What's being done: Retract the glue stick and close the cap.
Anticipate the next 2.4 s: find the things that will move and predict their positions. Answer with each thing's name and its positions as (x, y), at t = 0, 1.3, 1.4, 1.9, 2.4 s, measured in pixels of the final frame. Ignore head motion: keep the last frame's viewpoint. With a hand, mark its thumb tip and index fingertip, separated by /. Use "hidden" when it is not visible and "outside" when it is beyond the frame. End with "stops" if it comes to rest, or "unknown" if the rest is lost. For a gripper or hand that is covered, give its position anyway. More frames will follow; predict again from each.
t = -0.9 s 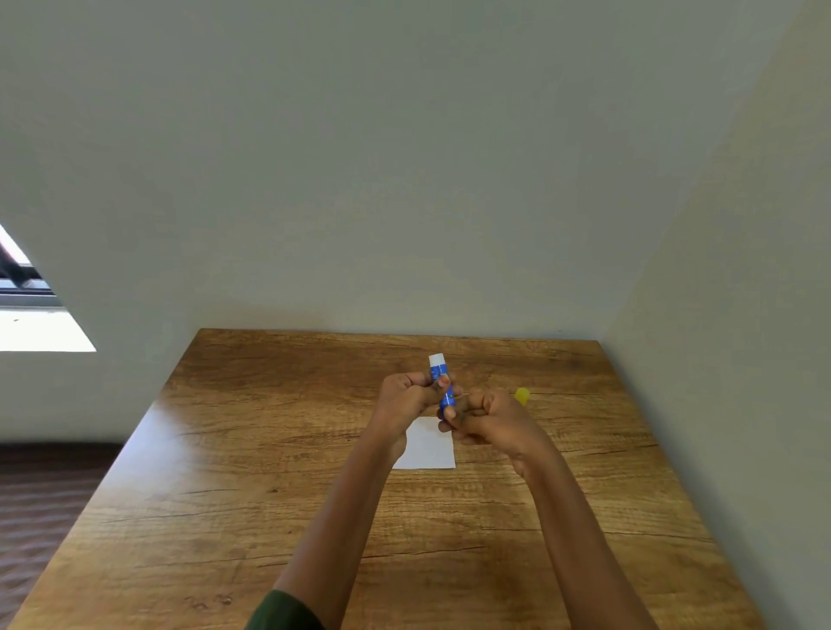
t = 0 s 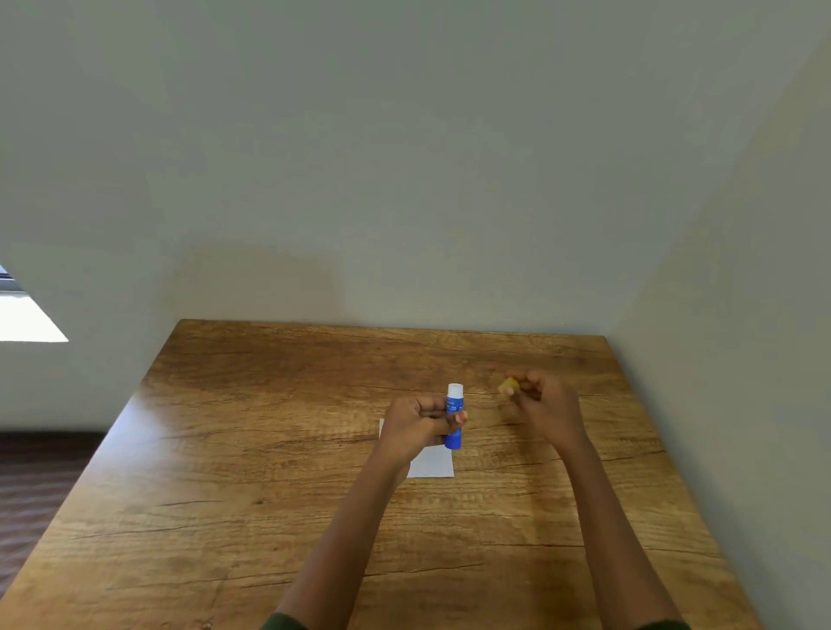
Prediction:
blue glue stick: (454, 417) (462, 426) (465, 426) (496, 419) (492, 425)
yellow glue stick cap: (508, 387) (472, 391) (474, 392) (506, 397) (502, 406)
left hand: (467, 416)/(463, 405) (463, 431)/(474, 413) (465, 429)/(474, 413) (449, 395)/(438, 378) (432, 394)/(428, 385)
right hand: (506, 390)/(507, 377) (464, 400)/(464, 385) (454, 404)/(468, 382) (497, 410)/(501, 405) (487, 416)/(497, 408)

